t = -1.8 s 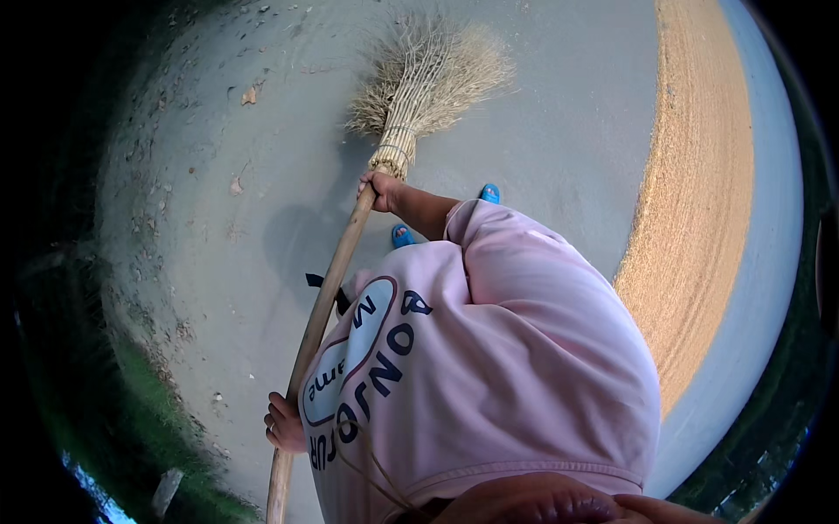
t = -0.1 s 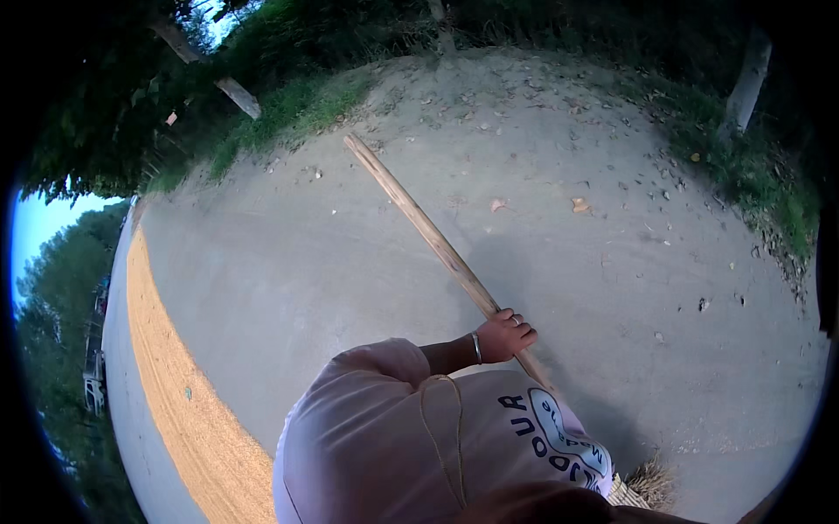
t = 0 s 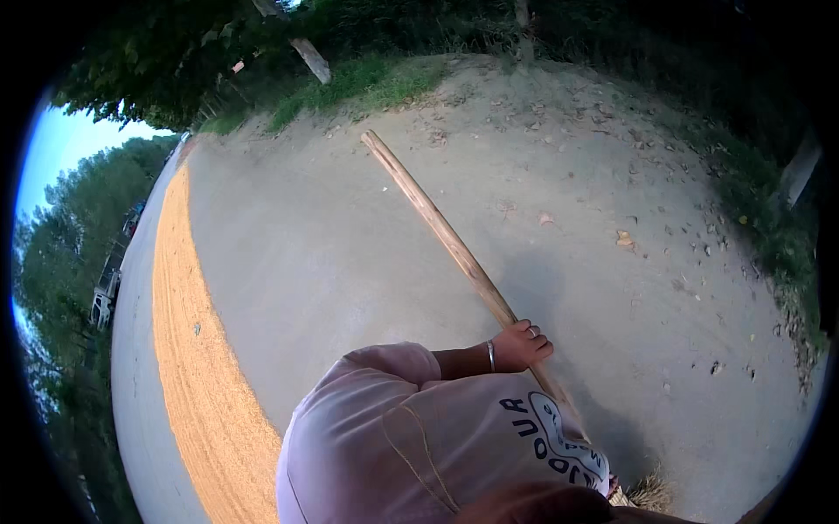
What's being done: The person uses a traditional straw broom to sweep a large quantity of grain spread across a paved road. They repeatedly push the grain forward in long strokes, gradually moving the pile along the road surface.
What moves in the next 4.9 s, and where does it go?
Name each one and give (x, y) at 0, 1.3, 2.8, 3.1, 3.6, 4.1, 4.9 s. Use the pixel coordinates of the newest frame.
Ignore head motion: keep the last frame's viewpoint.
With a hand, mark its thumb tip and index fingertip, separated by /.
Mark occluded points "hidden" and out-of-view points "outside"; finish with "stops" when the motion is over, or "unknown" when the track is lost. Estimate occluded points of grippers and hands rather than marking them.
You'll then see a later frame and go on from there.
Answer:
straw broom with wooden handle: (561, 400) (570, 469) (638, 365) (635, 357) (622, 436) (532, 496) (646, 442)
left hand: (535, 354)/(540, 350) (589, 272)/(592, 276) (457, 279)/(451, 277) (464, 256)/(460, 251) (607, 235)/(609, 231) (616, 302)/(624, 307) (528, 287)/(530, 286)
right hand: (617, 476)/(610, 478) (562, 441)/(560, 439) (613, 339)/(610, 341) (610, 330)/(607, 332) (610, 407)/(608, 406) (533, 469)/(530, 467) (628, 411)/(625, 412)

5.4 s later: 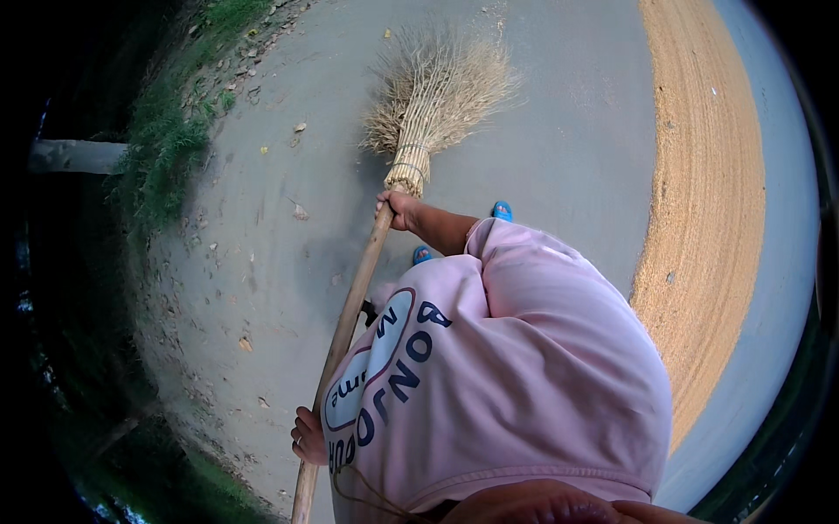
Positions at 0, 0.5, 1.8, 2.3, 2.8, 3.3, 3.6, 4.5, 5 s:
straw broom with wooden handle: (406, 176) (529, 194) (547, 158) (401, 155) (508, 169) (581, 268) (599, 270) (449, 127) (454, 142)
left hand: (314, 410)/(312, 418) (291, 273)/(289, 275) (353, 311)/(347, 306) (324, 416)/(320, 423) (266, 275)/(266, 276) (356, 192)/(355, 192) (381, 206)/(380, 206) (355, 377)/(351, 383) (269, 344)/(259, 349)
right hand: (380, 195)/(380, 199) (494, 193)/(493, 196) (511, 167)/(513, 171) (374, 185)/(376, 188) (470, 173)/(470, 176) (552, 256)/(549, 260) (569, 255)/(564, 262) (422, 155)/(425, 159) (415, 162)/(415, 165)

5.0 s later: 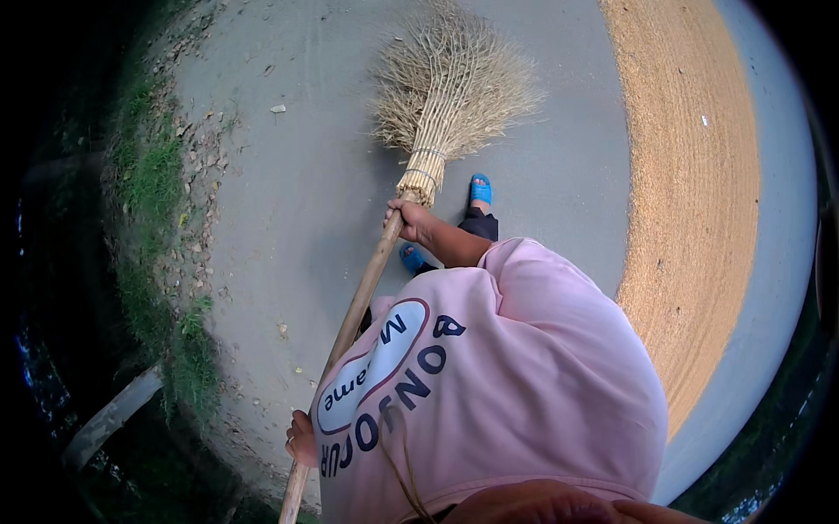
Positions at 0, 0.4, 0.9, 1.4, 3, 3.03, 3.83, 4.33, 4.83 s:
straw broom with wooden handle: (419, 183) (542, 191) (596, 243) (551, 131) (594, 232) (597, 238) (566, 105) (396, 125) (435, 123)
left hand: (314, 417)/(307, 423) (314, 284)/(312, 286) (373, 254)/(374, 248) (370, 293)/(367, 288) (390, 204)/(384, 204) (395, 201)/(389, 201) (373, 239)/(370, 246) (424, 396)/(428, 396) (399, 381)/(398, 388)
right hand: (389, 203)/(390, 206) (507, 191)/(506, 193) (566, 229)/(564, 235) (516, 138)/(518, 143) (562, 217)/(561, 222) (564, 221)/(563, 227) (537, 114)/(539, 121) (387, 159)/(390, 161) (422, 156)/(425, 158)

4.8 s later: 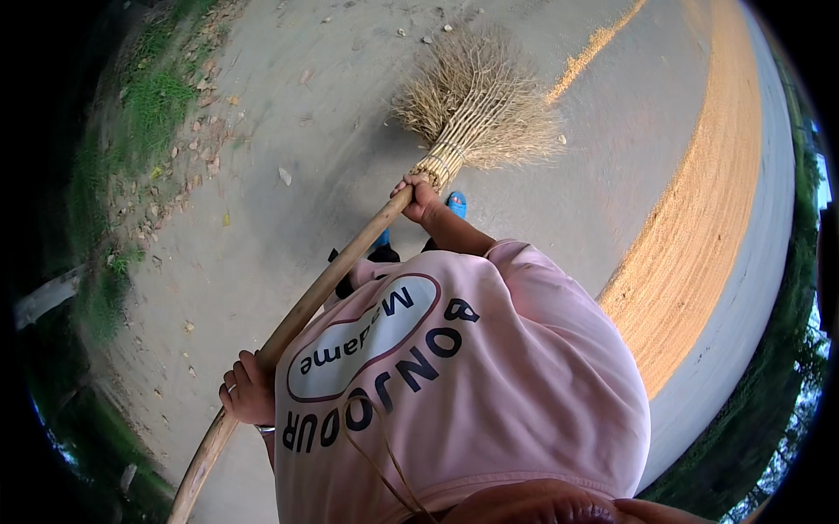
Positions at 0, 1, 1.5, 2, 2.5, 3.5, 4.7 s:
straw broom with wooden handle: (437, 169) (495, 183) (395, 101) (500, 183) (506, 296) (524, 134) (491, 151)
left hand: (253, 358)/(249, 364) (255, 258)/(249, 256) (205, 299)/(201, 302) (237, 141)/(230, 140) (330, 153)/(335, 148) (226, 291)/(220, 295) (228, 365)/(221, 369)
right hand: (404, 176)/(404, 179) (459, 175)/(458, 178) (356, 108)/(357, 112) (468, 165)/(465, 166) (487, 264)/(481, 265) (483, 132)/(482, 136) (444, 163)/(446, 169)

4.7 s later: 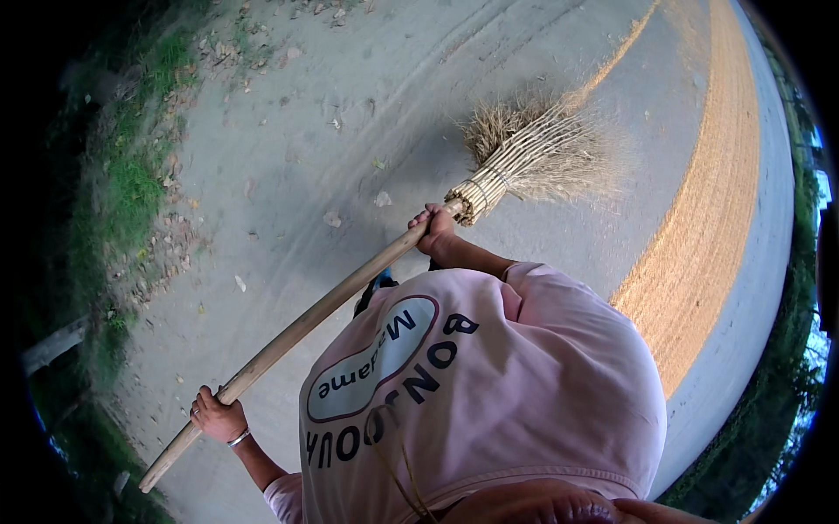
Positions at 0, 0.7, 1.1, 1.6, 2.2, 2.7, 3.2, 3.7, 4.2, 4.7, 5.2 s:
straw broom with wooden handle: (472, 199) (426, 144) (501, 201) (556, 287) (465, 156) (460, 175) (528, 297) (526, 264) (447, 133) (494, 204) (461, 361)
left hand: (218, 391)/(211, 394) (211, 386)/(212, 402) (185, 277)/(180, 293) (285, 222)/(290, 212) (217, 358)/(215, 363) (167, 314)/(162, 333) (272, 168)/(263, 171) (236, 191)/(231, 192) (163, 298)/(158, 306) (179, 160)/(175, 169) (347, 120)/(357, 118)
right hand: (428, 206)/(430, 212) (394, 150)/(393, 156) (468, 198)/(464, 204) (528, 266)/(527, 269) (421, 159)/(421, 164) (419, 168)/(416, 172) (501, 271)/(498, 273) (493, 234)/(489, 239) (401, 127)/(399, 131) (459, 181)/(455, 183) (451, 323)/(447, 324)

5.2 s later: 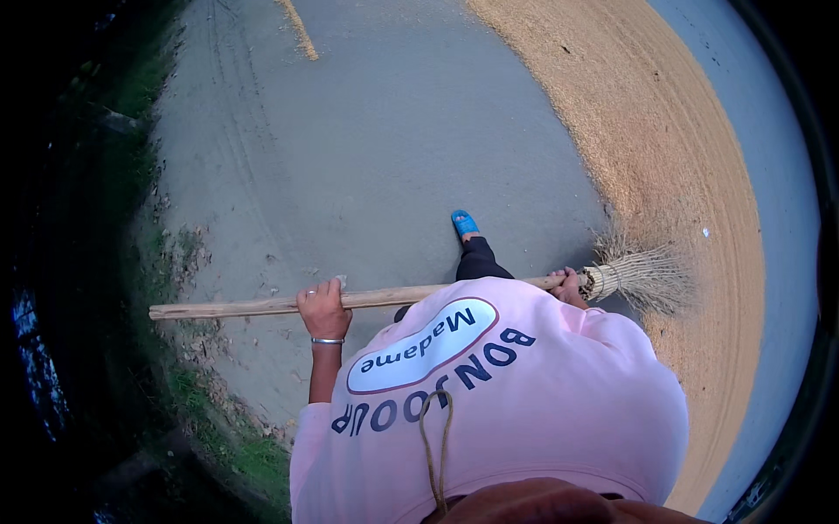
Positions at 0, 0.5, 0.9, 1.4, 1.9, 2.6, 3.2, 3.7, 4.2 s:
straw broom with wooden handle: (598, 282) (640, 259) (596, 161) (439, 143) (358, 219) (457, 147) (461, 125) (340, 203) (320, 276)
left hand: (337, 299)/(339, 291) (389, 261)/(388, 252) (375, 319)/(371, 318) (444, 429)/(443, 433) (486, 495)/(492, 496) (364, 393)/(365, 393) (387, 382)/(382, 379) (510, 432)/(517, 434) (578, 430)/(589, 424)
right hand: (565, 266)/(564, 271) (601, 231)/(600, 238) (563, 163)/(565, 172) (428, 176)/(432, 177) (362, 256)/(367, 258) (457, 184)/(461, 186) (459, 161)/(465, 163) (354, 245)/(359, 244) (347, 320)/(351, 319)

